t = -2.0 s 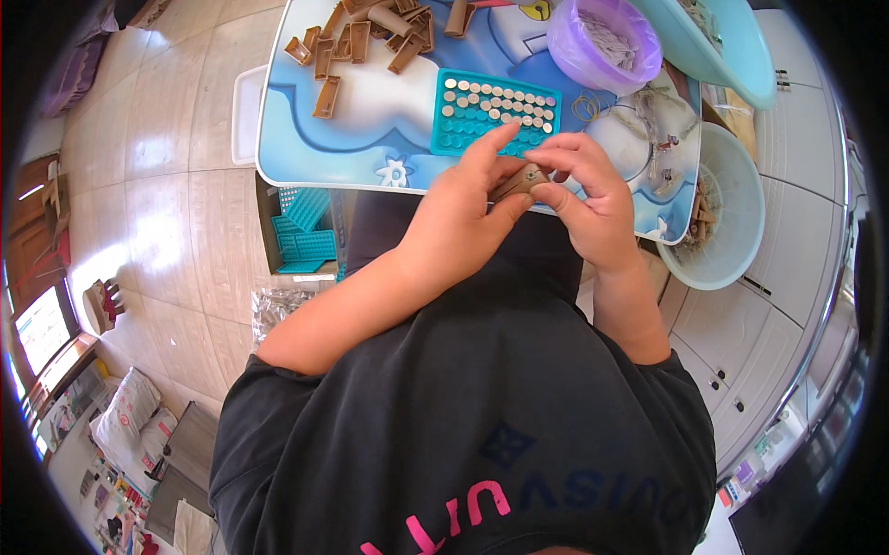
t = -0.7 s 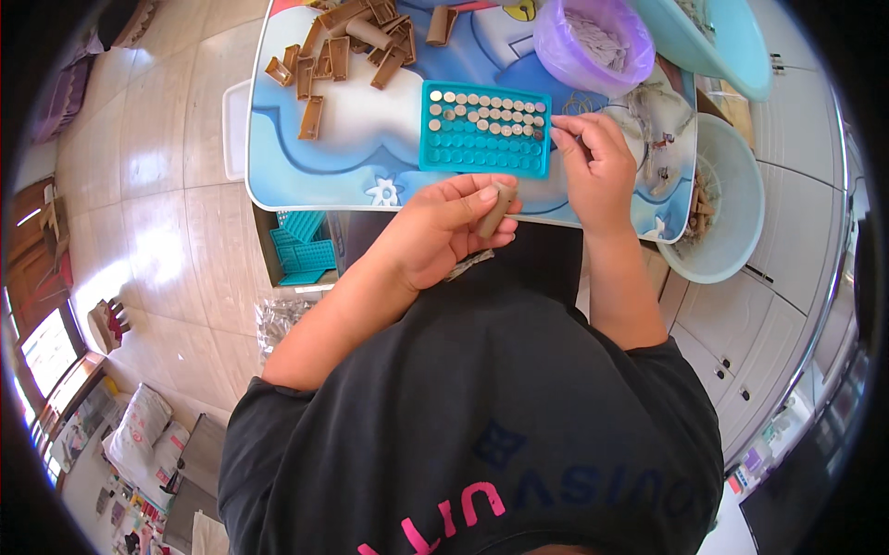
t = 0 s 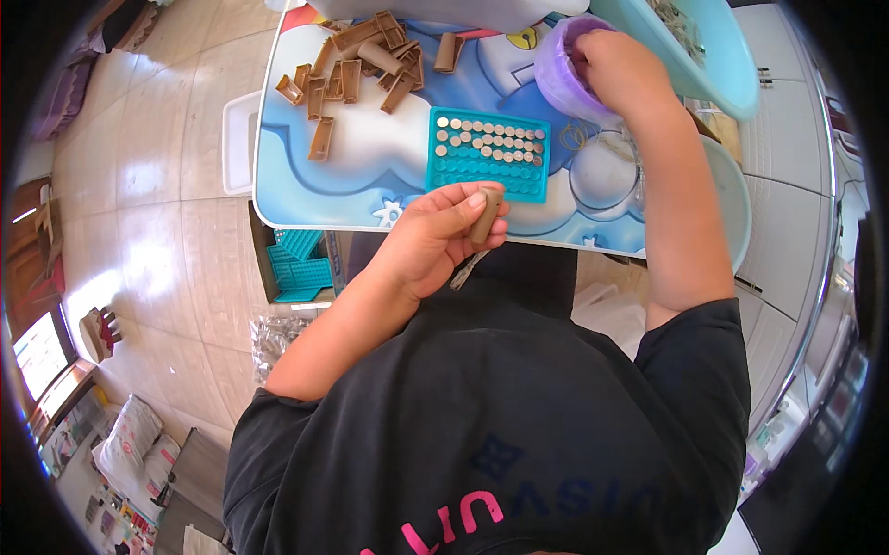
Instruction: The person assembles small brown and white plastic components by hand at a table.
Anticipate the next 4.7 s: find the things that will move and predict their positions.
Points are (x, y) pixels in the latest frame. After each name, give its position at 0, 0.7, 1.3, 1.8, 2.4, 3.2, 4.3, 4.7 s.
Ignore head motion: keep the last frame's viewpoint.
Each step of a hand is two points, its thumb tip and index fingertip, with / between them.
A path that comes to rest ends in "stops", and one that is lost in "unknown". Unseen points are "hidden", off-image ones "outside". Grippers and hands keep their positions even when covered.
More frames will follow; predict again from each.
small white plastic tab: hidden hidden hidden hidden hidden hidden (614, 53) (531, 201)
right hand: (591, 66)/(589, 61) (589, 68)/(567, 45) (578, 62)/(557, 47) (614, 52)/(607, 40) (609, 55)/(602, 43) (603, 72)/(598, 65) (619, 50)/(616, 46) (542, 204)/(550, 201)

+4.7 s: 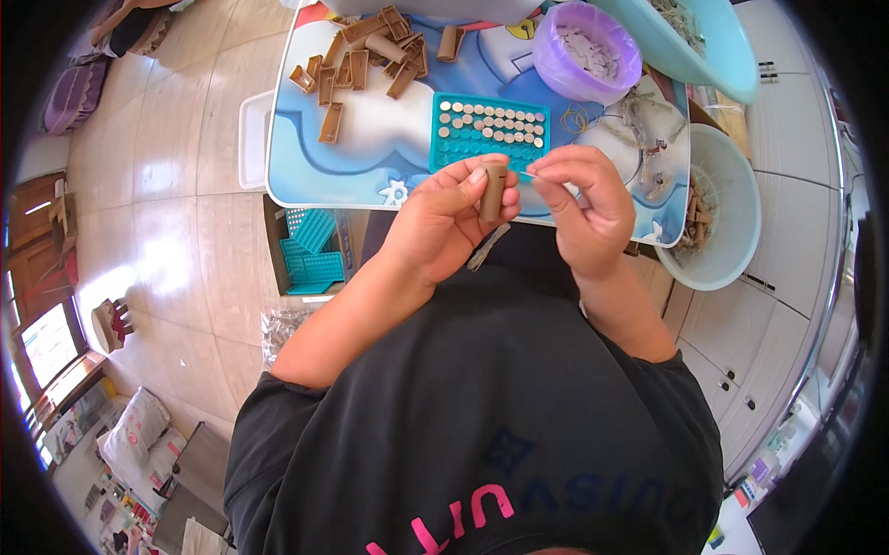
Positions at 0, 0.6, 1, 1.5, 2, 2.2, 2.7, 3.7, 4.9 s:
brown cork-shaped light casing with wire: (492, 193) (500, 202) (508, 203) (507, 205) (508, 200) (511, 198) (540, 212) hidden hidden
small white plastic tab: (526, 173) (520, 189) (524, 193) (522, 193) (520, 188) (524, 188) hidden hidden hidden
LED wire with reddish switch: (661, 144) (661, 144) (661, 144) (661, 144) (661, 144) (661, 144) (661, 144) (661, 144) (654, 176)
left hand: (477, 167)/(502, 162) (486, 169)/(514, 169) (499, 171)/(524, 170) (497, 171)/(524, 174) (504, 165)/(528, 169) (504, 168)/(530, 172) (461, 154)/(469, 156) (381, 36)/(355, 29) (604, 152)/(598, 161)
right hand: (537, 177)/(545, 173) (528, 196)/(535, 189) (533, 195)/(540, 188) (527, 194)/(536, 187) (527, 187)/(533, 184) (526, 188)/(535, 183) (565, 219)/(566, 182) (655, 180)/(664, 174) (644, 183)/(648, 163)

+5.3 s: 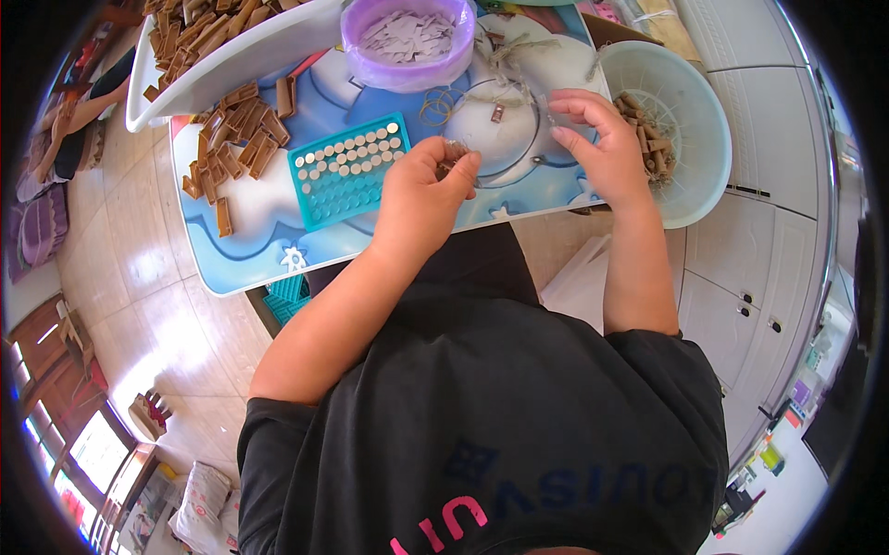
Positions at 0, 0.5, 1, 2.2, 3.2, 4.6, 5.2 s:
brown plastic casing base: (451, 155) (437, 189) (357, 268) (382, 246) (354, 244) (328, 223) (353, 236)
bundled LED wire with switch: (518, 164) (493, 177) (411, 246) (388, 286) (375, 280) (360, 284) (363, 288)
left hand: (477, 157)/(471, 166) (464, 193)/(463, 202) (400, 262)/(394, 221) (371, 246)/(384, 248) (311, 210)/(366, 193) (313, 213)/(319, 195) (330, 218)/(344, 197)
right hand: (556, 132)/(554, 105) (528, 172)/(525, 147) (429, 251)/(408, 218) (397, 232)/(400, 223) (366, 222)/(366, 215) (360, 259)/(344, 247) (375, 229)/(367, 217)

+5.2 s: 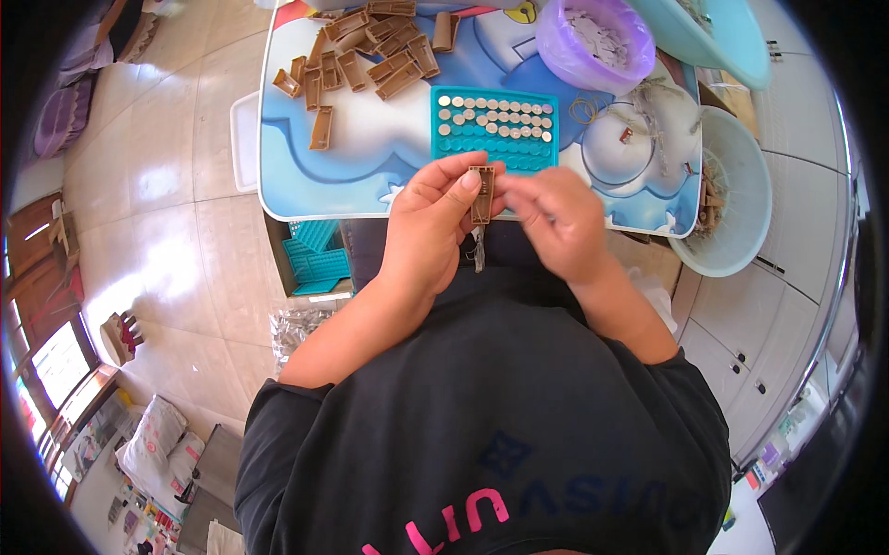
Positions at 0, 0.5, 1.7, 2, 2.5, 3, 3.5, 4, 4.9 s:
brown plastic casing base: (482, 196) (491, 189) (490, 184) (490, 186) (488, 185) (488, 185) (475, 191) (401, 200) (482, 198)
bundled LED wire with switch: (478, 251) (480, 244) (480, 239) (480, 240) (480, 240) (481, 240) (475, 245) (421, 253) (492, 254)
silver button battery: (546, 136) (549, 136) (532, 142) (493, 168) (492, 171) hidden hidden hidden hidden
silver button battery: hidden hidden hidden (527, 132) (527, 129) (494, 164) hidden hidden hidden
brown plastic casing cover: (397, 82) (397, 82) (397, 82) (397, 82) (397, 82) (397, 82) (397, 82) (397, 82) (607, 160)
left hand: (468, 169)/(482, 153) (479, 165)/(492, 155) (482, 162)/(493, 154) (482, 162)/(492, 155) (479, 159)/(491, 154) (477, 160)/(493, 155) (475, 167)/(484, 161) (388, 174)/(408, 169) (473, 167)/(491, 157)
right hand: (513, 197)/(511, 182) (555, 143)/(562, 137) (538, 149)/(549, 142) (507, 174)/(515, 165) (536, 136)/(538, 123) (507, 166)/(517, 158) (493, 181)/(495, 172) (415, 90)/(411, 72) (583, 180)/(613, 176)

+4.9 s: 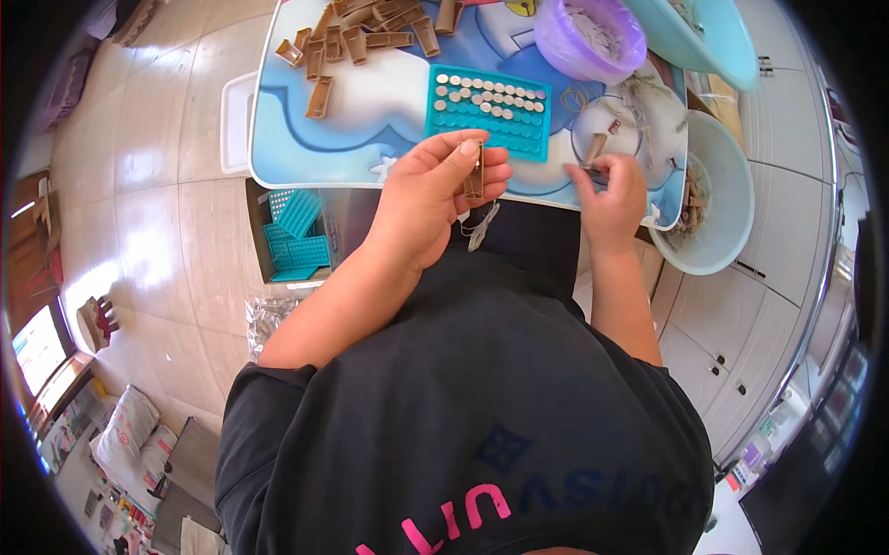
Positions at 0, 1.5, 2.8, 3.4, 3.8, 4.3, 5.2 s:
brown plastic casing base: (474, 173) (501, 182) (530, 176) (531, 166) (523, 162) (505, 174) (494, 182)
brown plastic casing cover: (594, 150) (519, 178) (533, 169) (534, 160) (525, 158) (506, 171) (499, 178)
left hand: (467, 141)/(483, 136) (487, 134)/(519, 148) (523, 195)/(508, 165) (514, 178)/(503, 157) (508, 169)/(504, 164) (511, 177)/(510, 169) (494, 157)/(512, 155)
right hand: (570, 168)/(600, 165) (519, 214)/(541, 151) (562, 163)/(549, 143) (560, 163)/(547, 140) (543, 151)/(530, 140) (530, 171)/(523, 153) (558, 134)/(556, 114)

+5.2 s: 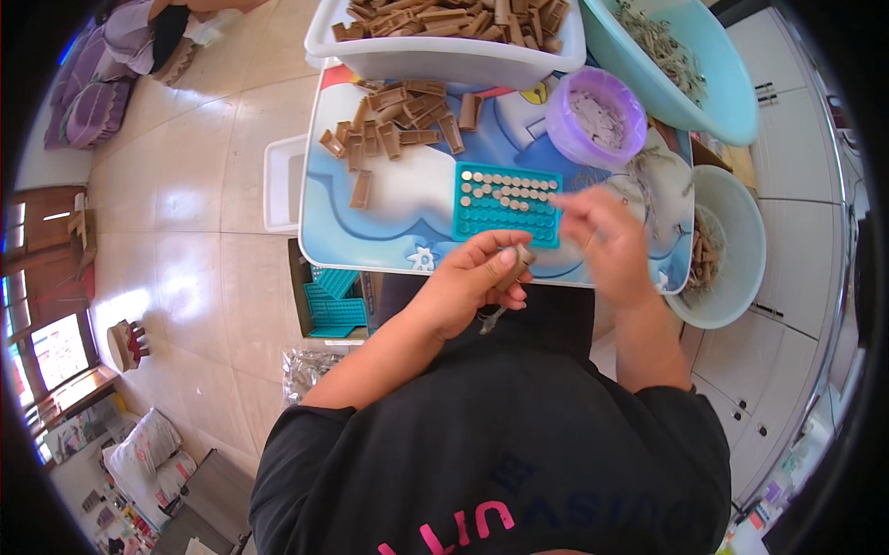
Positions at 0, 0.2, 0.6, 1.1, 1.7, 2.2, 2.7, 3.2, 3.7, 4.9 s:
brown plastic casing base: (511, 268) (506, 262) (498, 254) (512, 266) (514, 269) (516, 272) (516, 267) (530, 264) (534, 280) hidden
bundled LED wire with switch: (490, 319) (494, 321) (489, 325) (504, 326) (508, 323) (510, 326) (508, 315) (500, 289) (572, 287) hidden
brown plastic casing cover: (515, 265) (509, 259) (501, 252) (514, 265) (517, 267) (518, 271) (518, 266) (531, 261) (534, 278) hidden
left hand: (510, 248)/(528, 242) (501, 239)/(522, 234) (484, 230)/(523, 228) (503, 240)/(523, 234) (506, 245)/(524, 237) (509, 249)/(530, 242) (514, 250)/(525, 238) (500, 262)/(510, 230) (512, 275)/(524, 263) (526, 255)/(533, 238)
right hand: (564, 226)/(563, 206) (610, 120)/(611, 111) (606, 110)/(605, 100) (545, 257)/(551, 250) (542, 264)/(553, 259) (543, 264)/(551, 259) (533, 258)/(544, 251) (536, 273)/(548, 253) (537, 291)/(554, 272) (709, 245)/(716, 235)

